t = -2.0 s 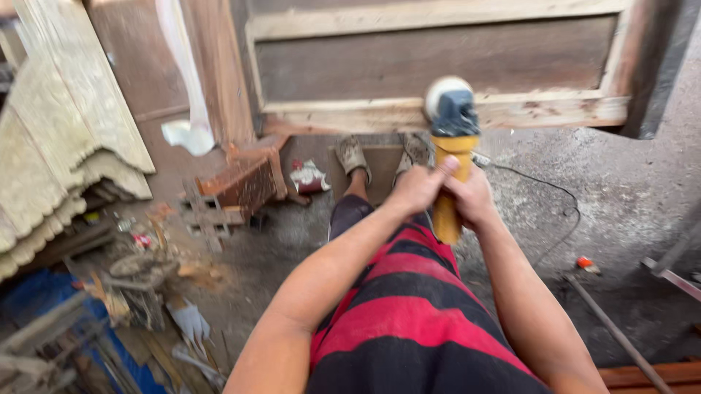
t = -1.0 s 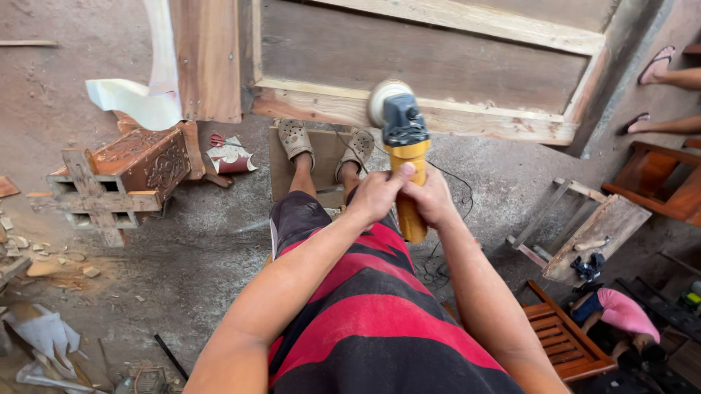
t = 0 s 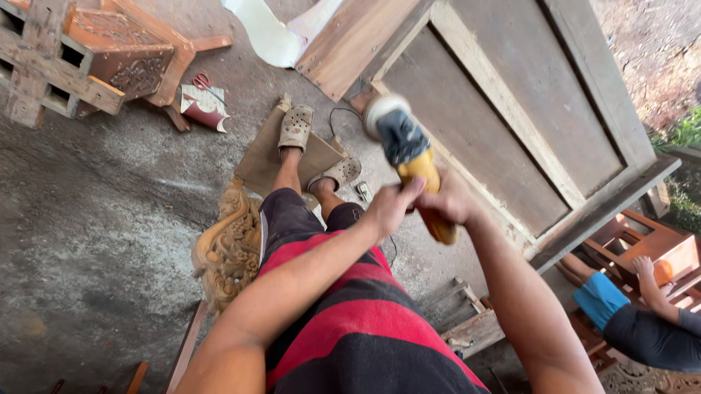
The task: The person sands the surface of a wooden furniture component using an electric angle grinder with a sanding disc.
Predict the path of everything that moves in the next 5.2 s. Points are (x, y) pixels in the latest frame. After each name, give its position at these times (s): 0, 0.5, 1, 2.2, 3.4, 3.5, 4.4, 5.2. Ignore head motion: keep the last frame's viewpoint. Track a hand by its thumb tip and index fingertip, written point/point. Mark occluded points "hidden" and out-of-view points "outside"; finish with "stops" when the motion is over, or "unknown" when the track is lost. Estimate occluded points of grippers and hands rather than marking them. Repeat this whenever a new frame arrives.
yellow angle grinder with sanding disc: (416, 167) (406, 166) (416, 151) (404, 163) (452, 116) (444, 130) (439, 140) (433, 142)
left hand: (420, 179)/(422, 201) (410, 174)/(422, 189) (420, 160)/(431, 182) (410, 172)/(421, 190) (455, 132)/(461, 151) (448, 145)/(455, 163) (440, 154)/(450, 163) (436, 157)/(449, 174)
right hand: (416, 196)/(410, 176) (409, 192)/(405, 173) (416, 179)/(414, 161) (411, 188)/(409, 169) (450, 153)/(447, 137) (444, 165)/(441, 146) (441, 172)/(437, 153) (433, 176)/(428, 156)

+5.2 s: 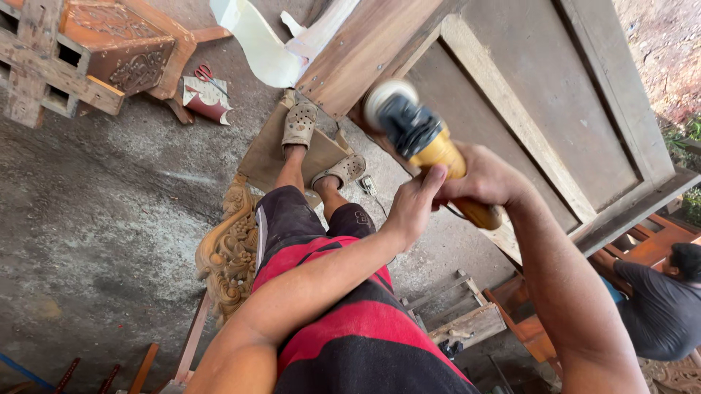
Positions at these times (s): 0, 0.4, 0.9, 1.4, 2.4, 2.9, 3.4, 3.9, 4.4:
yellow angle grinder with sanding disc: (433, 151) (429, 152) (497, 85) (438, 161) (451, 151) (418, 181) (444, 162) (503, 102) (501, 116)
left hand: (437, 169)/(448, 182) (433, 168)/(447, 179) (504, 101)/(499, 126) (443, 175)/(452, 184) (458, 164)/(462, 179) (421, 215)/(390, 232) (387, 8)/outside (372, 36)/outside (375, 37)/outside
right hand: (433, 191)/(428, 166) (436, 192)/(431, 163) (495, 129)/(487, 114) (440, 196)/(437, 169) (451, 186)/(447, 163) (428, 210)/(422, 186) (447, 197)/(446, 169) (494, 147)/(492, 132) (494, 160)/(491, 141)

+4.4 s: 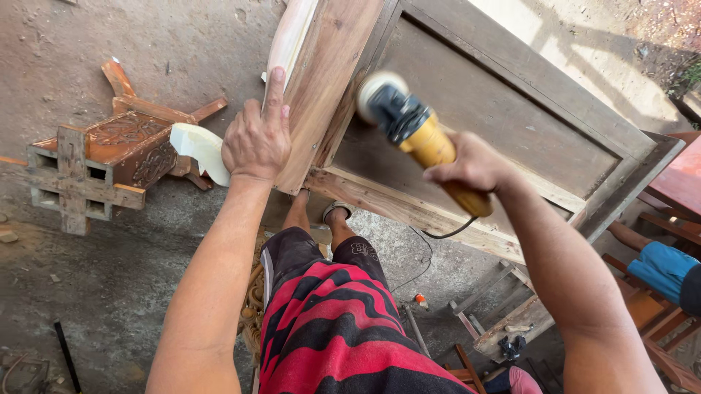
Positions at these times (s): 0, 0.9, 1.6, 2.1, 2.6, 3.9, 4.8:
yellow angle grinder with sanding disc: (424, 139) (438, 102) (551, 162) (519, 242) (554, 286) hidden outside
left hand: (285, 108)/(275, 68) (283, 107)/(272, 67) (278, 119)/(267, 78) (274, 77)/(259, 38) (457, 340)/(489, 339) (409, 180)/(433, 139) (286, 125)/(258, 73)
right hand: (425, 183)/(425, 161) (437, 139)/(438, 124) (533, 200)/(515, 179) (507, 280)/(490, 246) (519, 306)/(506, 276) (605, 306)/(594, 294) outside/(681, 226)

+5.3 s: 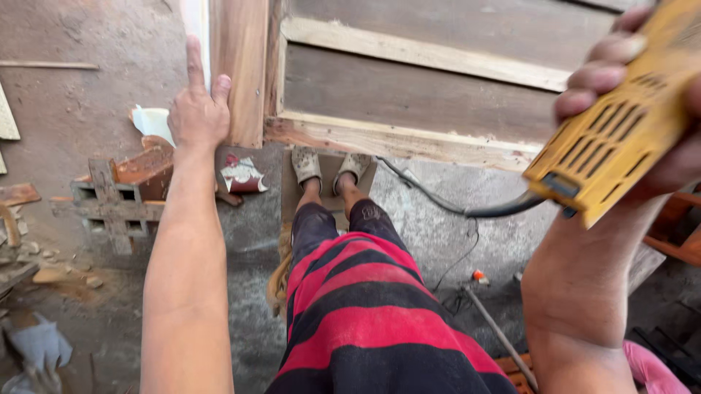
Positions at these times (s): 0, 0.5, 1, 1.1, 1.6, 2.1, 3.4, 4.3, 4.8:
yellow angle grinder with sanding disc: (652, 88) (660, 113) (441, 72) (420, 72) (416, 87) (476, 18) (409, 3) (400, 25) (398, 21)
left hand: (226, 84)/(191, 45) (221, 86)/(179, 50) (381, 217)/(387, 163) (395, 226)/(414, 183) (393, 217)/(417, 192) (255, 93)/(202, 57) (265, 102)/(227, 61) stops
right hand: (669, 99)/(617, 55) (687, 96)/(651, 21) (410, 129)/(405, 110) (397, 131)/(391, 114) (395, 148)/(384, 118) (447, 79)/(456, 54) (405, 55)/(413, 36) (398, 76)/(407, 51) (397, 72)/(408, 51)

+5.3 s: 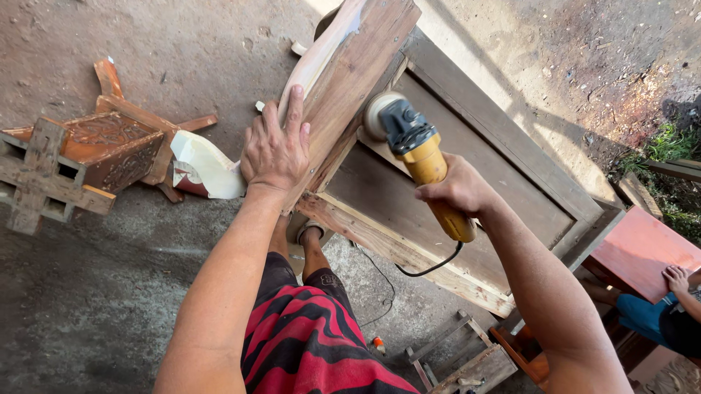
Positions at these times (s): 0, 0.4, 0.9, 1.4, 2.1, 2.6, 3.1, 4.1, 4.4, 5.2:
yellow angle grinder with sanding disc: (423, 156) (459, 110) (424, 162) (410, 178) (405, 179) (455, 112) (417, 163) (428, 145) (459, 105) (461, 103)
right hand: (418, 196)/(421, 174) (442, 144)/(451, 128) (425, 200)/(423, 177) (417, 214)/(413, 182) (415, 213)/(409, 182) (452, 158)/(454, 136) (422, 201)/(419, 172) (427, 188)/(426, 163) (447, 149)/(452, 126) (454, 144)/(459, 125)

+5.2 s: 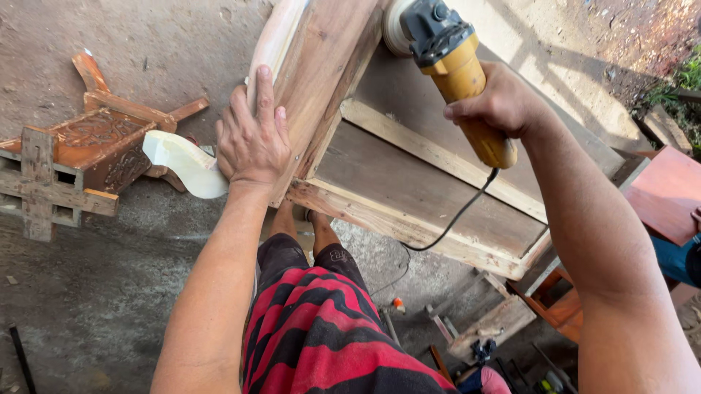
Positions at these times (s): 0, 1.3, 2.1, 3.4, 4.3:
yellow angle grinder with sanding disc: (455, 69) (410, 158) (423, 122) (470, 44) (456, 57)
right hand: (448, 116)/(454, 93) (414, 195)/(412, 167) (426, 165)/(422, 135) (469, 92)/(467, 63) (462, 107)/(456, 73)

